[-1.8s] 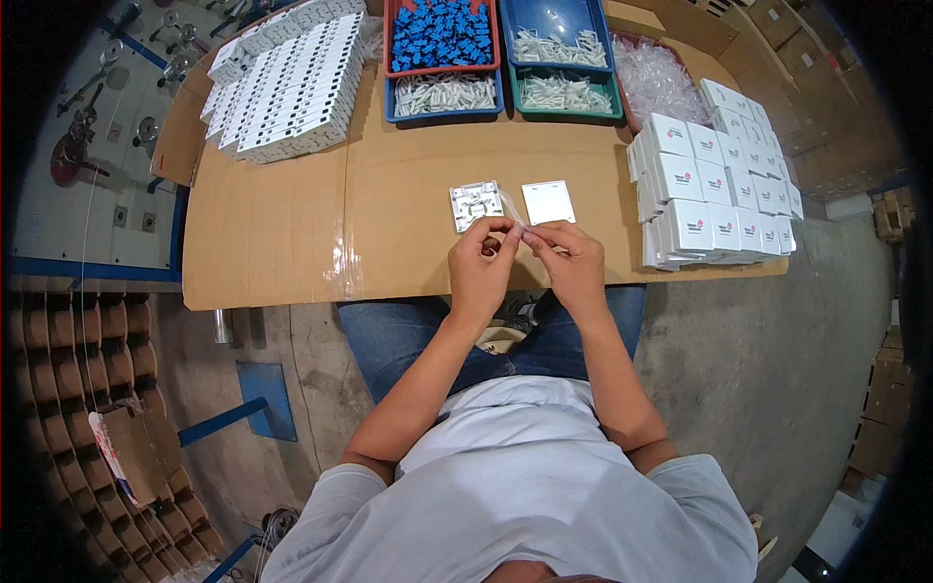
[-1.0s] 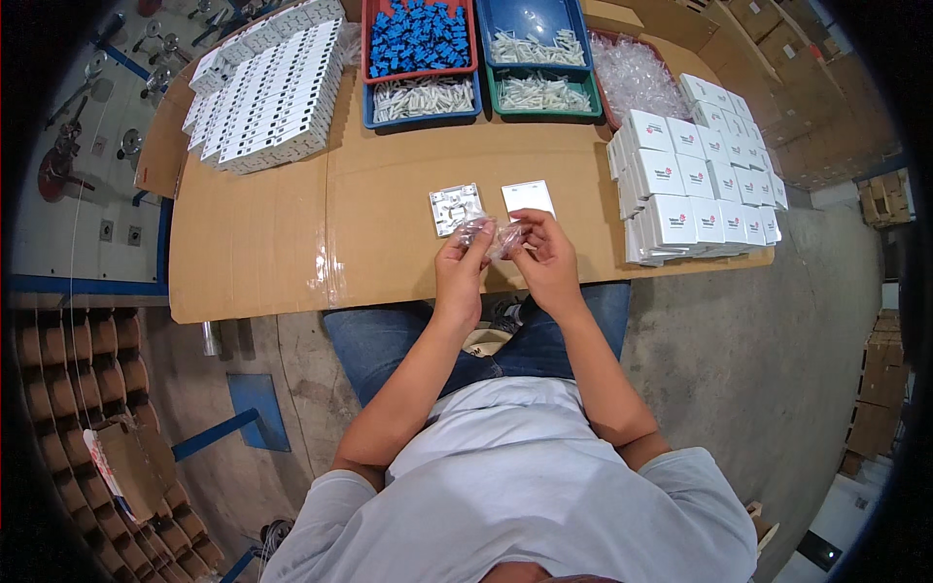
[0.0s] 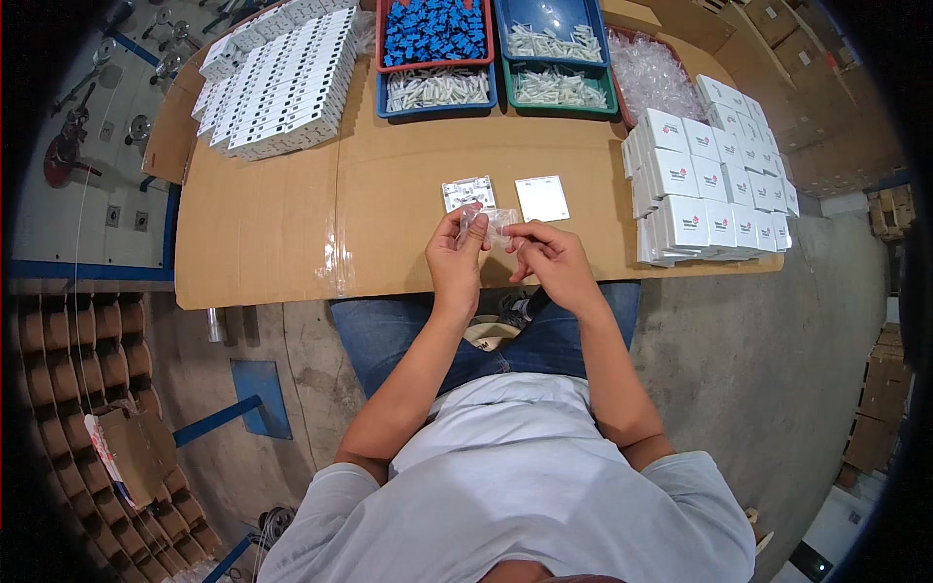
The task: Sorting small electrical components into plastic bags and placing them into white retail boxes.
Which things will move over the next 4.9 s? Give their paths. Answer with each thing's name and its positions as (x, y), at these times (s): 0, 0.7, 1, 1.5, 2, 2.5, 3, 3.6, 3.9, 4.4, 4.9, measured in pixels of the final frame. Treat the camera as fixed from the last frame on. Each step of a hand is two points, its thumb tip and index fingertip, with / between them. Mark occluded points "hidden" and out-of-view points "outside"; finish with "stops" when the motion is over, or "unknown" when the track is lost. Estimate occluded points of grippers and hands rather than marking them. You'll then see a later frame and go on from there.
small clear plastic bag: (491, 227) (490, 230) (491, 240) (489, 257) (488, 259) (494, 269) (494, 250) (486, 245) (483, 242) (453, 229) (448, 237)
left hand: (481, 215)/(478, 207) (480, 220)/(464, 195) (500, 263)/(490, 211) (501, 266)/(497, 229) (495, 269)/(495, 233) (501, 278)/(505, 241) (509, 265)/(492, 216) (506, 264)/(479, 212) (499, 260)/(472, 210) (467, 237)/(451, 211) (463, 236)/(446, 220)
right hand: (513, 246)/(501, 234) (512, 242)/(506, 232) (509, 247)/(499, 237) (513, 256)/(501, 245) (504, 273)/(504, 257) (502, 279)/(499, 253) (519, 242)/(497, 240) (513, 240)/(490, 251) (506, 257)/(493, 263) (529, 211)/(521, 208) (576, 88)/(571, 84)

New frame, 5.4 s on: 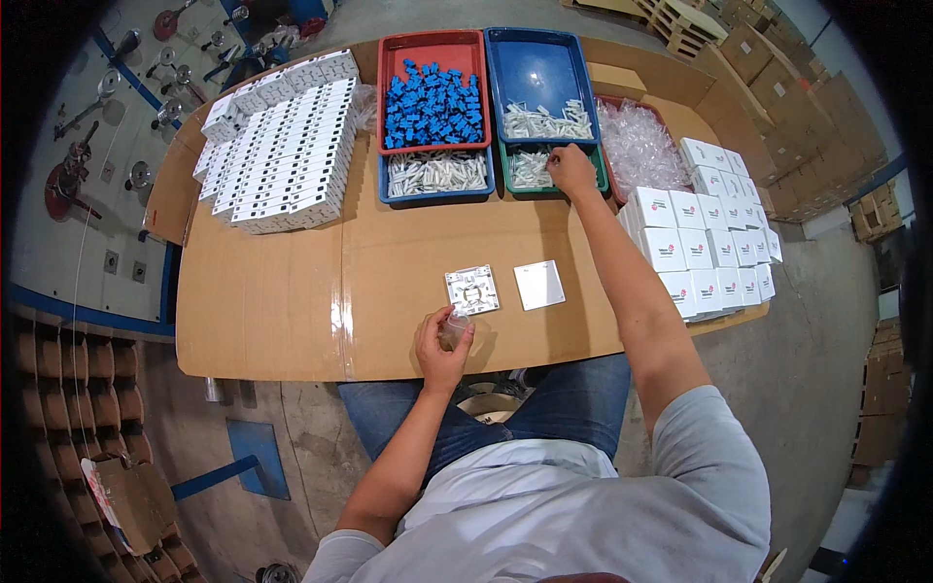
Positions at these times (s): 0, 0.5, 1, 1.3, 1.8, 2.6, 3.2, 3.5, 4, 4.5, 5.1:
small clear plastic bag: (453, 329) (457, 325) (459, 326) (436, 310) (452, 322) (440, 315) (432, 318) stops
small white plastic piece: hidden hidden hidden hidden hidden hidden hidden hidden (433, 266) (427, 301) hidden
left hand: (471, 327)/(451, 310) (477, 323)/(455, 302) (473, 328)/(457, 307) (449, 307)/(436, 297) (467, 321)/(445, 302) (418, 299)/(447, 288) (411, 294)/(454, 294) (408, 292)/(447, 289) (401, 290)/(440, 293) stops
right hand: (551, 162)/(555, 160) (500, 269)/(498, 267) (483, 297)/(482, 297) (467, 359)/(467, 349) (495, 338)/(489, 329) (501, 283)/(499, 278) (459, 169)/(465, 164) (457, 166)/(462, 161) (444, 263)/(439, 255) (433, 297)/(424, 288) (563, 173)/(558, 170)

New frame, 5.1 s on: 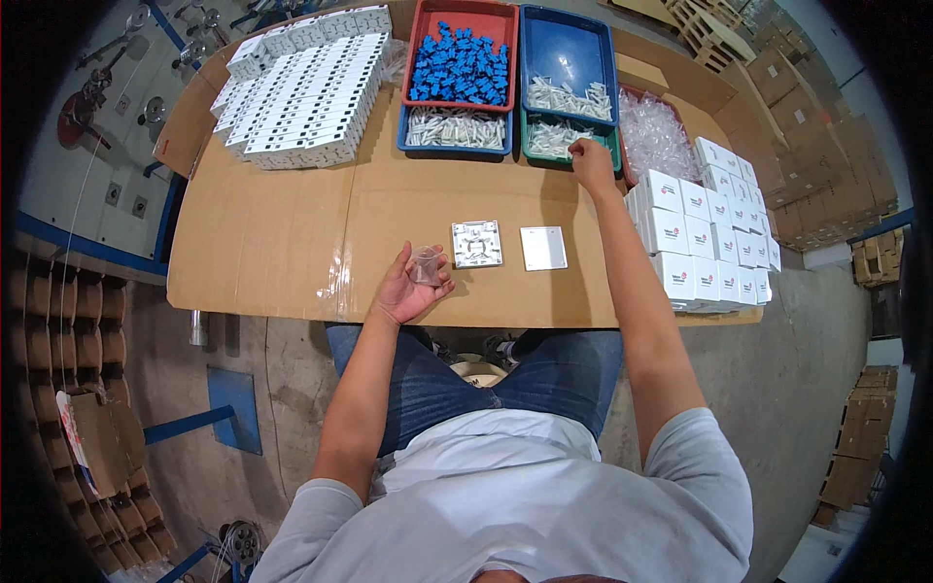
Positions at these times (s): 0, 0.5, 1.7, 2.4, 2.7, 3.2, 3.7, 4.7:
small white plastic piece: hidden hidden (576, 142) (451, 238) (429, 258) hidden hidden hidden
left hand: (404, 242)/(437, 247) (408, 243)/(441, 250) (409, 243)/(447, 249) (412, 239)/(449, 248) (411, 240)/(444, 250) (411, 250)/(451, 265) (414, 243)/(451, 255) (420, 248)/(455, 258)
right hand: (576, 149)/(572, 146) (559, 151)/(558, 144) (570, 145)/(572, 143) (452, 237)/(448, 231) (435, 250)/(433, 245) (527, 162)/(527, 158) (591, 117)/(596, 119) (579, 113)/(585, 116)

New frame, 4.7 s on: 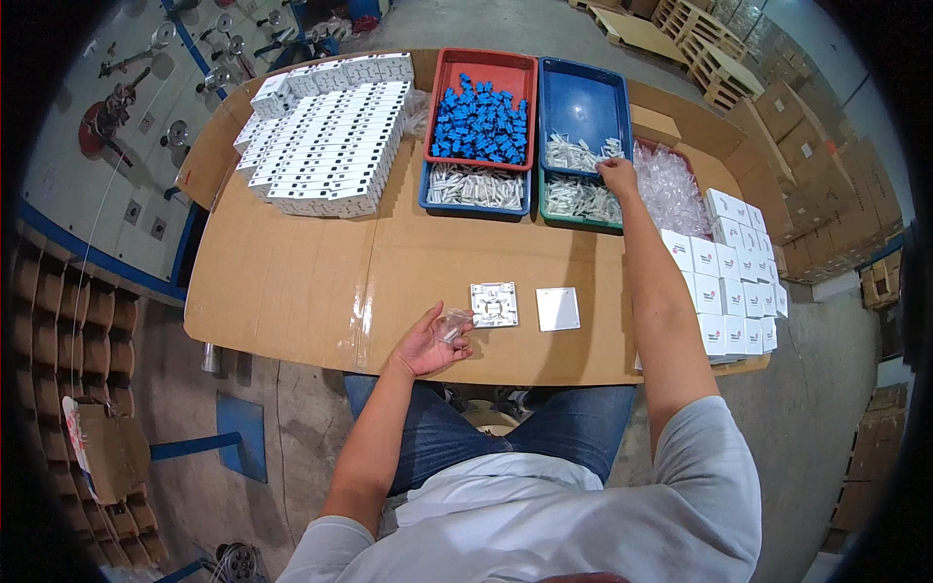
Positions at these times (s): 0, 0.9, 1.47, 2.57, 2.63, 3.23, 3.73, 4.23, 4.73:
small clear plastic bag: (453, 326) (455, 326) (451, 323) (453, 320) (455, 321) (454, 328) (459, 339) (486, 320) (492, 331)
left hand: (439, 303)/(473, 314) (443, 305)/(468, 314) (432, 297)/(464, 308) (439, 297)/(472, 304) (439, 297)/(472, 304) (444, 308)/(472, 311) (449, 317)/(476, 324) (471, 316)/(479, 308) (477, 323)/(483, 312)
right hand: (596, 166)/(601, 168) (475, 314)/(478, 303) (463, 302)/(462, 301) (508, 177)/(507, 174) (509, 179)/(508, 175) (478, 303)/(482, 295) (473, 337)/(470, 328) (507, 327)/(504, 314) (509, 327)/(508, 320)

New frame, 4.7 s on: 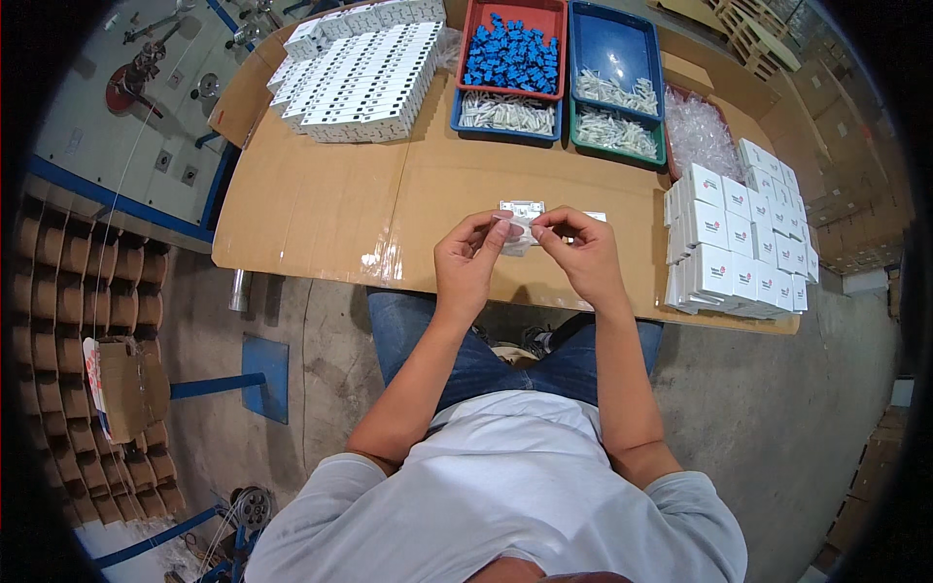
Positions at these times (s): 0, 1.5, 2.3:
left hand: (503, 226)/(509, 217) (508, 249)/(508, 233) (515, 225)/(511, 219)
right hand: (535, 232)/(535, 226) (532, 248)/(529, 245) (537, 229)/(536, 225)

